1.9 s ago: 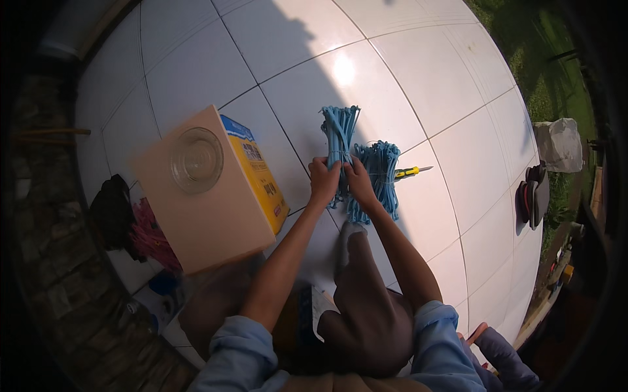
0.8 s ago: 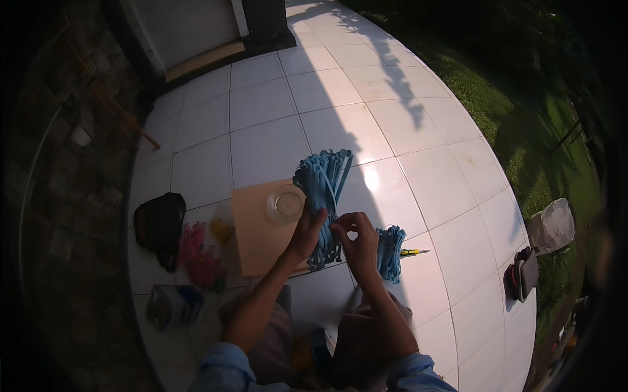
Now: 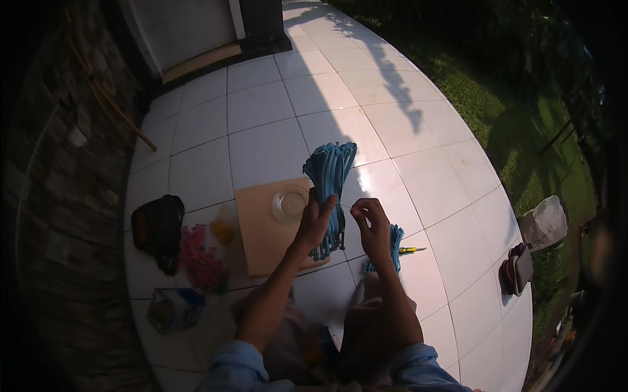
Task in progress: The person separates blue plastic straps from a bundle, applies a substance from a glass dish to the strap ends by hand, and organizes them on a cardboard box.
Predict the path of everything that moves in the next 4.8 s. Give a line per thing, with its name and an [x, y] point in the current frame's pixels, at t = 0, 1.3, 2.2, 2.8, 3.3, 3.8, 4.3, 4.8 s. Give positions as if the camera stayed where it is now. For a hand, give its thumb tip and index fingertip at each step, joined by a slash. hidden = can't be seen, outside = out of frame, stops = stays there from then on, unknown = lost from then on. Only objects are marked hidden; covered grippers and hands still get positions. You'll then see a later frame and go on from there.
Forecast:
bundle of blue plastic straps: [330, 199] [352, 211] [357, 213] [359, 222] [362, 218] [362, 213] [356, 221] [350, 236]
left hand: [332, 195]/[327, 189] [361, 227]/[353, 206] [356, 231]/[350, 207] [369, 235]/[361, 221] [372, 229]/[364, 214] [371, 215]/[356, 202] [358, 236]/[360, 212] [346, 245]/[361, 225]
right hand: [356, 211]/[355, 209] [364, 219]/[365, 213] [373, 217]/[371, 229] [375, 220]/[370, 222] [392, 217]/[386, 223] [375, 222]/[371, 225] [409, 208]/[403, 213] [412, 211]/[407, 216]

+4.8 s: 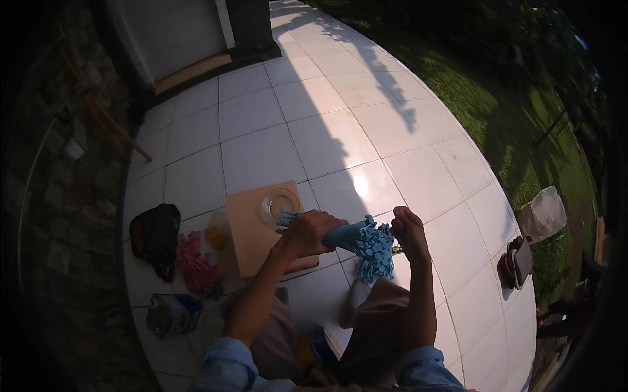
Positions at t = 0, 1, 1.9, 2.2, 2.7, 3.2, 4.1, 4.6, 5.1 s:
bundle of blue plastic straps: [336, 235] [335, 223] [330, 227] [329, 224] [310, 209] [268, 211] [335, 211] [342, 208] [337, 202]
left hand: [333, 245]/[346, 224] [335, 220]/[348, 225] [326, 219]/[348, 229] [329, 216]/[346, 230] [319, 205]/[319, 199] [292, 211]/[284, 197] [340, 207]/[344, 206] [337, 218]/[339, 206] [327, 204]/[329, 194]
right hand: [398, 209]/[393, 214] [407, 200]/[402, 200] [367, 214]/[367, 209] [373, 210]/[366, 209] [358, 211]/[353, 212] [417, 190]/[415, 189] [379, 215]/[377, 209] [343, 228]/[354, 206] [371, 212]/[366, 206]

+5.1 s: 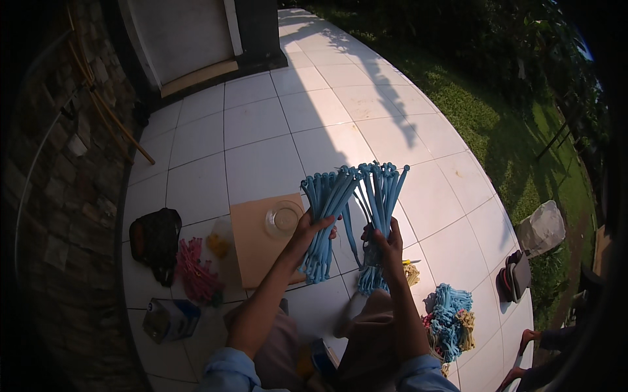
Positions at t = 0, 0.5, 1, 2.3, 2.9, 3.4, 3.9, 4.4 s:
bundle of blue plastic straps: [345, 218] [386, 220] [372, 231] [355, 235] stops
small bunch of blue plastic straps: hidden hidden hidden [371, 232] [352, 233] [362, 226] [395, 220] [402, 216]
left hand: [334, 218]/[335, 208] [360, 224]/[358, 214] [370, 236]/[350, 216] [362, 259]/[369, 236] [349, 223]/[348, 218] [352, 228]/[346, 217] [362, 237]/[358, 234] [369, 240]/[364, 239]
right hand: [376, 227]/[371, 221] [393, 224]/[399, 217] [378, 239]/[380, 228] [369, 235]/[384, 227] [352, 236]/[365, 213] [371, 219]/[384, 204] [392, 212]/[416, 198] [395, 212]/[394, 206]

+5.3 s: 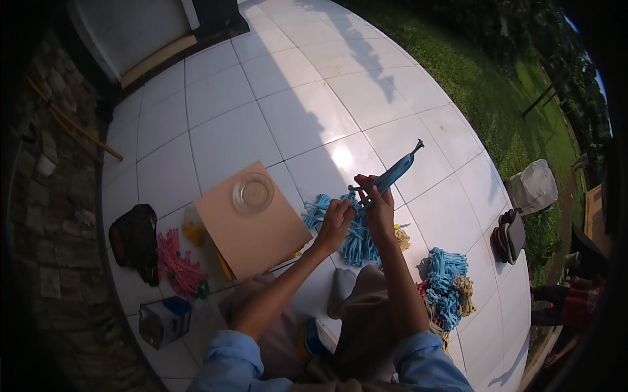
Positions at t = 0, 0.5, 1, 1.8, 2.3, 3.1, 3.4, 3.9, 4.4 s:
small bunch of blue plastic straps: [386, 179] [374, 173] [380, 175] [379, 190] [355, 190] [351, 203] [336, 199] [313, 188] [306, 171]
left hand: [352, 211]/[351, 208] [309, 242]/[304, 228] [355, 219]/[341, 201] [343, 193]/[346, 202] [306, 176]/[314, 179] [350, 199]/[349, 187] [328, 190]/[335, 183] [281, 168]/[292, 170] [313, 180]/[322, 165]
right hand: [376, 184]/[372, 177] [364, 184]/[358, 176] [371, 181]/[361, 180] [380, 187]/[380, 179] [372, 202]/[372, 194] [357, 205]/[359, 205] [342, 214]/[345, 208] [331, 218]/[335, 194] [332, 207]/[345, 193]

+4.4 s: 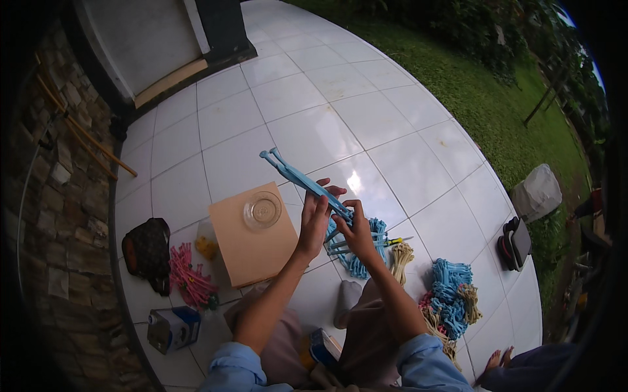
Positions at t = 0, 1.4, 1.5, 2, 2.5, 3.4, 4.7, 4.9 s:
small bunch of blue plastic straps: [309, 185] [298, 188] [296, 190] [290, 191] [260, 193] [247, 174] [258, 221] [249, 227]
left hand: [315, 191]/[322, 179] [317, 190]/[316, 188] [317, 190]/[315, 190] [311, 191]/[313, 195] [267, 188]/[279, 200] [254, 173]/[264, 186] [250, 220]/[244, 207] [243, 219]/[240, 212]
right hand: [334, 218]/[345, 205] [342, 216]/[345, 196] [343, 215]/[347, 194] [323, 223]/[327, 201] [290, 235]/[295, 212] [329, 228]/[333, 212] [257, 225]/[266, 203] [251, 230]/[256, 202]

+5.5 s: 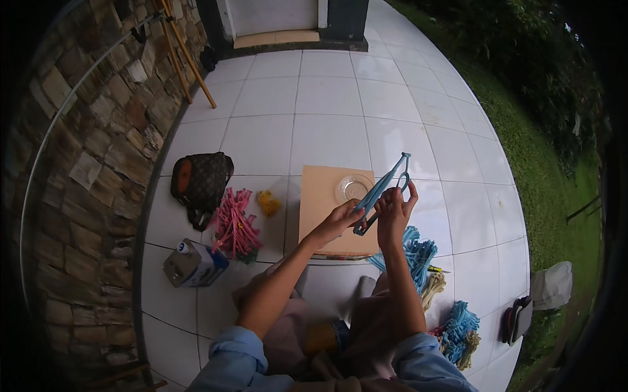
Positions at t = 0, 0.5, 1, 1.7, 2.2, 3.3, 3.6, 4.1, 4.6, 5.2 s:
small bunch of blue plastic straps: [378, 193] [365, 177] [379, 189] [356, 228] [405, 232] [316, 191] [381, 208] [375, 228] [339, 220] [341, 219]
left hand: [364, 205]/[369, 212] [333, 174]/[346, 183] [357, 208]/[356, 218] [352, 238]/[347, 226] [359, 223]/[359, 210] [310, 196]/[312, 203] [362, 212]/[359, 214] [341, 197]/[347, 207] [340, 218]/[336, 210] [379, 208]/[377, 192]
right hand: [396, 190]/[406, 181] [380, 197]/[391, 182] [375, 210]/[385, 192] [367, 241]/[374, 197] [433, 217]/[473, 161] [347, 210]/[351, 200] [389, 207]/[399, 182] [415, 219]/[429, 199] [370, 226]/[378, 220] [392, 213]/[397, 204]

